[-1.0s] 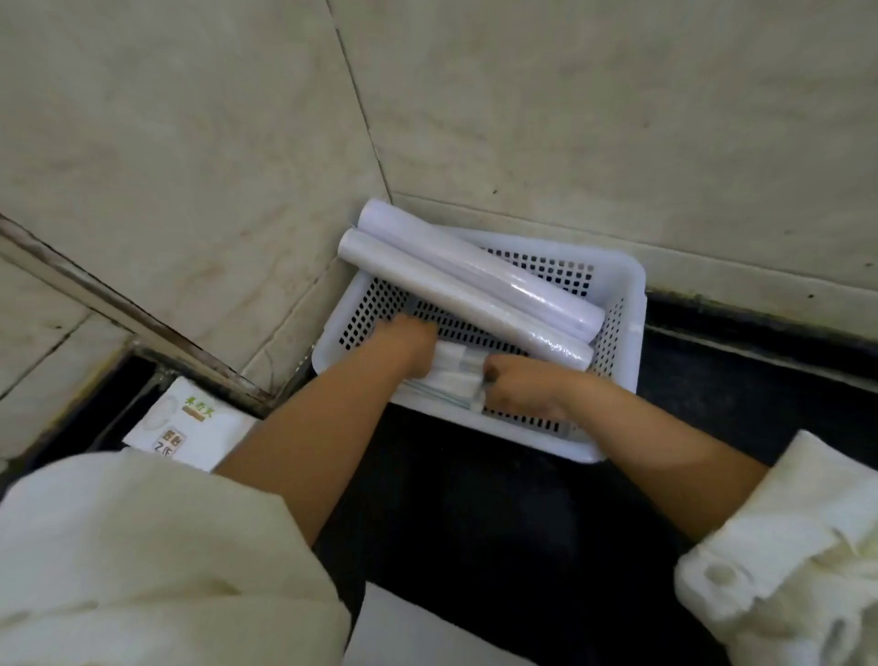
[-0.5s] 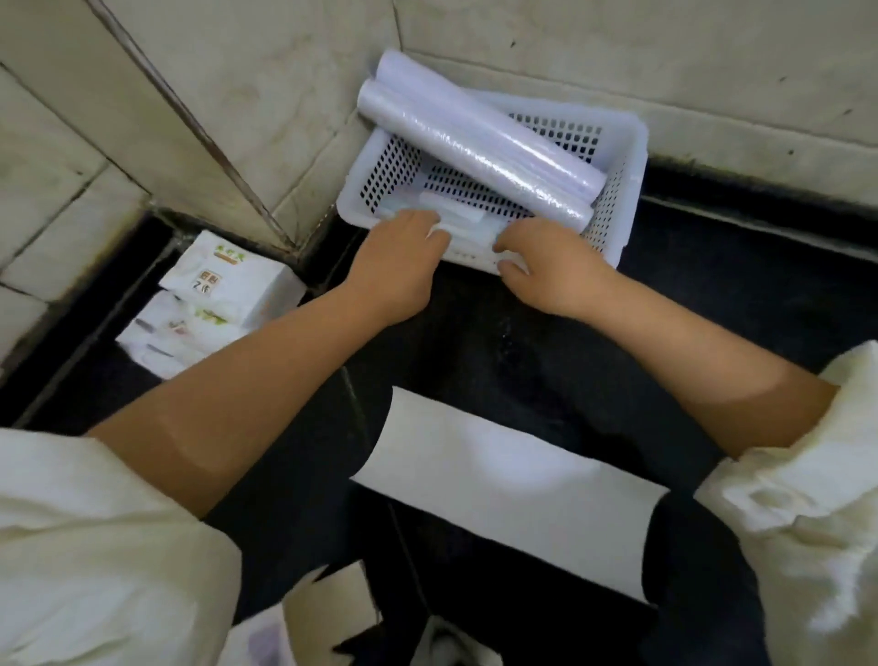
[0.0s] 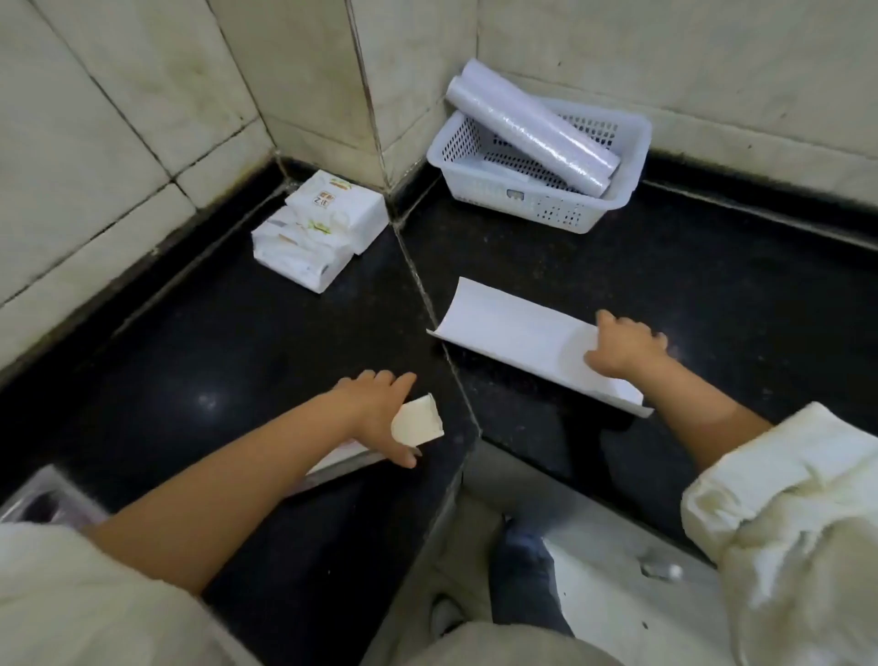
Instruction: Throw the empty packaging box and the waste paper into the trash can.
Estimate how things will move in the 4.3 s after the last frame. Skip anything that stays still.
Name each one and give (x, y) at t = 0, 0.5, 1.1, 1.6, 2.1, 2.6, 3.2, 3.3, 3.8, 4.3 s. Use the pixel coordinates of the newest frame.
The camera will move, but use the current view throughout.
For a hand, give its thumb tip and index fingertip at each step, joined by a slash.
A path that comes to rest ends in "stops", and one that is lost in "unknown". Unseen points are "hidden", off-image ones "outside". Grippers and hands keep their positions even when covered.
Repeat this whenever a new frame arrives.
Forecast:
empty cardboard packaging box: (368, 442) (469, 386) outside outside hidden hidden hidden hidden hidden outside
curled white paper sheet: (535, 341) (583, 363) outside outside hidden hidden hidden hidden outside outside
left hand: (410, 461)/(410, 374) (495, 394)/(491, 348) (876, 405)/outside outside unknown
right hand: (594, 354)/(604, 322) (694, 373)/(684, 386) outside outside unknown

